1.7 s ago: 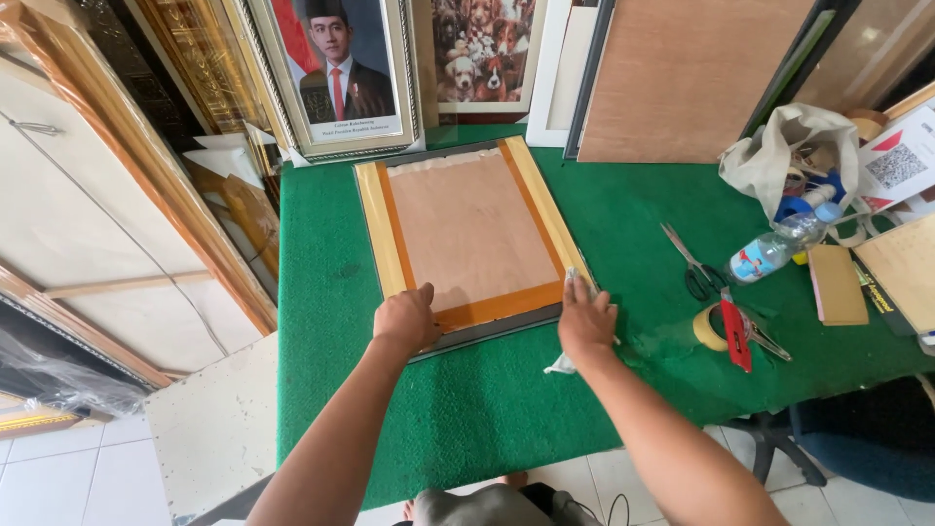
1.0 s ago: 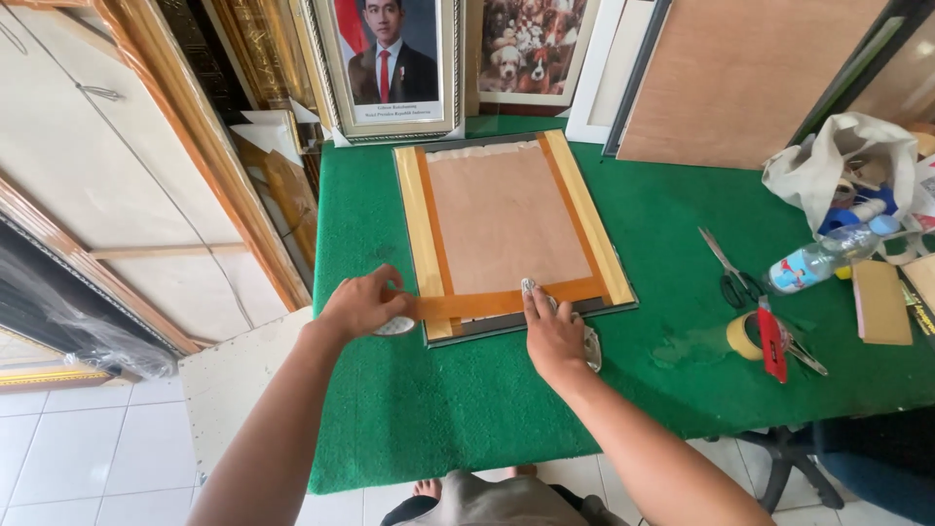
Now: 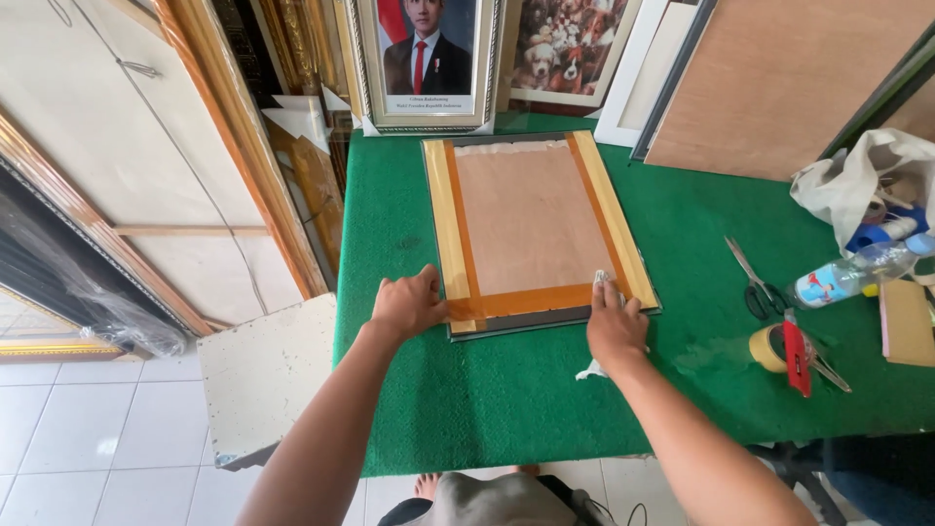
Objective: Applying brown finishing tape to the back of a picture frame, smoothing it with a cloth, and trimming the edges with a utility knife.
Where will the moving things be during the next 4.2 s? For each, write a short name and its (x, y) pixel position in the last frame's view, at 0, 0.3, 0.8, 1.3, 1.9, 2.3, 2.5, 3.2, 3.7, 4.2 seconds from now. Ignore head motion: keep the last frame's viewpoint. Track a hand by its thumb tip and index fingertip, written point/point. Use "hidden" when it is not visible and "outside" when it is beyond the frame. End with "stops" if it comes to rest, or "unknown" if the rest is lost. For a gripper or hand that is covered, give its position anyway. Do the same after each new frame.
white cloth: (593, 367) (553, 365) (533, 346) (564, 372) (626, 367) (669, 327) stops
brown tape roll: hidden hidden hidden hidden hidden (465, 306) (495, 302) (463, 291) (466, 285) (468, 284)
red utility knife: (796, 355) (796, 355) (796, 355) (796, 355) (796, 355) (795, 343) (795, 337) (528, 308) (504, 310) (504, 310)
left hand: (446, 306)/(429, 293) (444, 305)/(432, 293) (447, 307)/(432, 295) (447, 307)/(433, 294) (457, 305)/(438, 294) (485, 297)/(465, 283) (522, 296)/(500, 277) (473, 313)/(469, 280) (478, 308)/(473, 275) (481, 306)/(476, 274)
right hand: (607, 315)/(599, 288) (499, 338)/(482, 315) (482, 318)/(467, 301) (572, 314)/(564, 291) (632, 316)/(620, 288) (776, 328)/(787, 310) (786, 350)/(803, 337) (533, 307)/(527, 302) (503, 314)/(499, 302) (502, 314)/(499, 301)

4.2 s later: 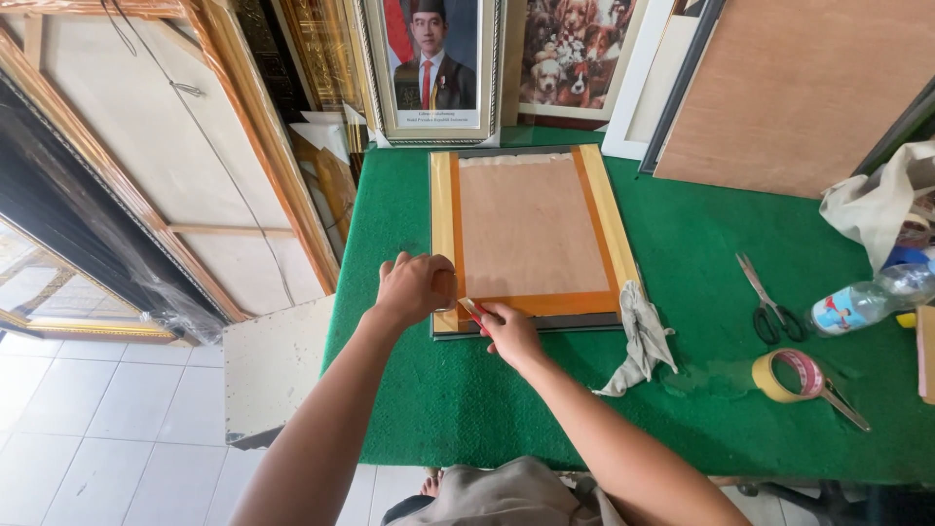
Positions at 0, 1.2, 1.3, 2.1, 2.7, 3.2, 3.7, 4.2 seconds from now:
white cloth: (641, 338) (690, 349) (717, 351) (718, 366) stops
brown tape roll: (441, 285) (530, 279) (557, 287) (752, 334) (752, 345) stops
tan tape roll: (787, 376) (787, 376) (787, 376) (787, 376) (792, 334) (526, 311) (500, 304) (485, 318)
red utility knife: (484, 314) (696, 331) (743, 333) hidden hidden (749, 378) stops
left hand: (452, 307)/(451, 276) (531, 293)/(529, 265) (549, 281)/(552, 272) (692, 379)/(696, 338) (667, 366)/(668, 340) (536, 338)/(524, 330) (513, 329)/(506, 320) (486, 339)/(486, 309)
right hand: (482, 318)/(483, 306) (685, 349)/(696, 336) (728, 356)/(744, 350) (731, 344)/(782, 313) (803, 349)/(801, 344) (548, 335)/(573, 281) (516, 330)/(521, 282) (567, 303)/(582, 287)

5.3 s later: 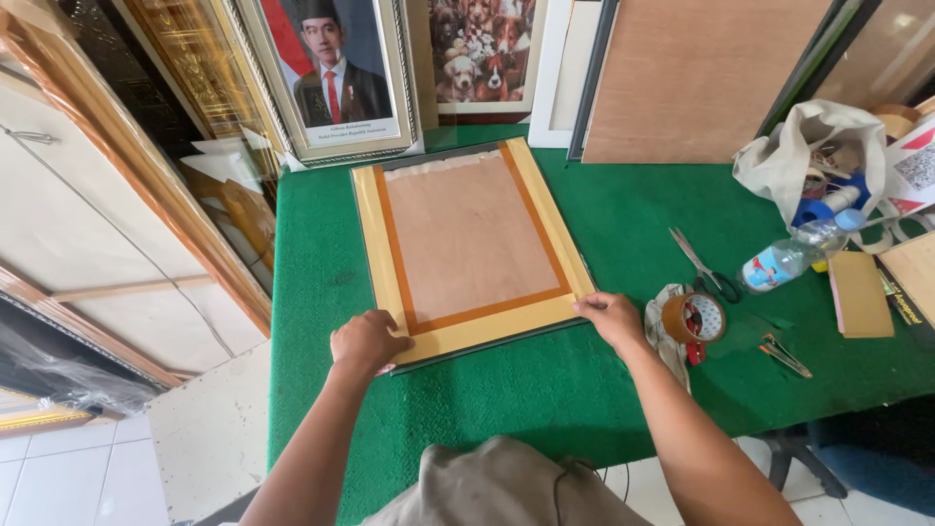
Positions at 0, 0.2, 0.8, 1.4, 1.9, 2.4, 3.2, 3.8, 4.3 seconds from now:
left hand: (410, 343)/(395, 332) (411, 344)/(401, 334) (412, 343)/(401, 332) (414, 343)/(400, 335) (413, 343)/(398, 337) (408, 346)/(384, 338) (403, 354)/(367, 334) stops
right hand: (573, 309)/(576, 307) (576, 307)/(577, 306) (575, 310)/(576, 307) (576, 312)/(578, 310) (571, 302)/(593, 298) (581, 314)/(598, 300) (578, 313)/(596, 300) (577, 313)/(594, 300) (656, 369)/(682, 347)

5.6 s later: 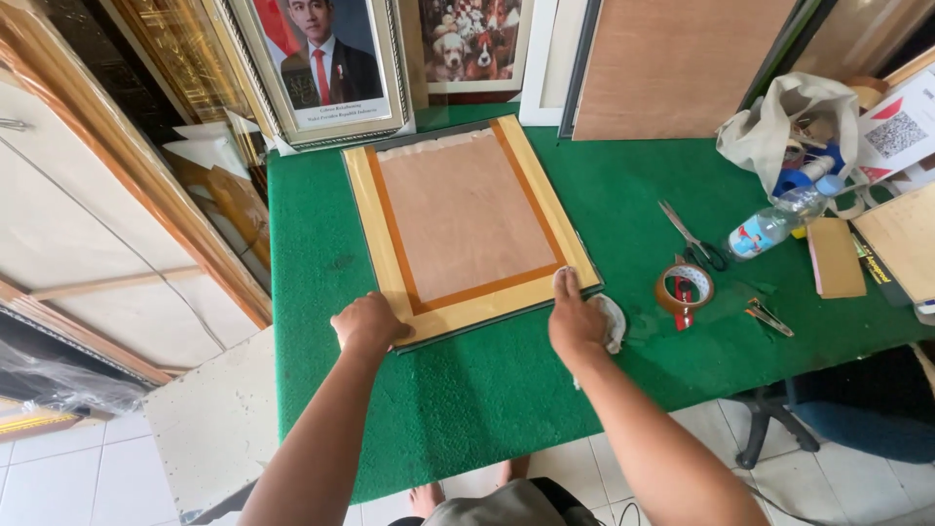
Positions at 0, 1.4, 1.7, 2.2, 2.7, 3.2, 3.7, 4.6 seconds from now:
white cloth: (608, 321) (582, 331) (587, 357) (577, 338) (566, 340) (573, 339) (566, 340) (562, 342)
right hand: (568, 312)/(563, 279) (528, 333)/(513, 297) (561, 319)/(559, 284) (533, 342)/(510, 305) (516, 344)/(492, 309) (526, 346)/(505, 312) (519, 336)/(495, 305) (523, 341)/(497, 306)

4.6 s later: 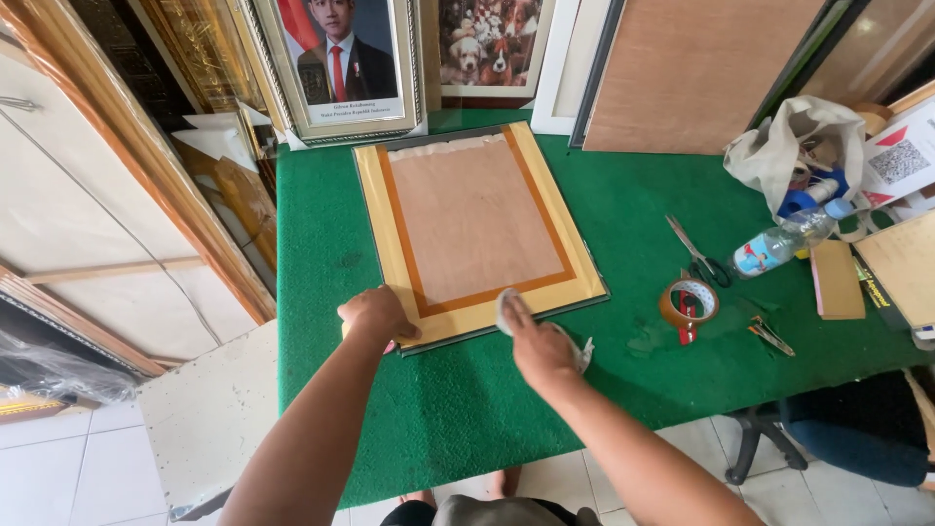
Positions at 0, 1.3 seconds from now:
white cloth: (573, 349) (503, 365)
right hand: (531, 346)/(506, 311) (448, 360)/(421, 329)

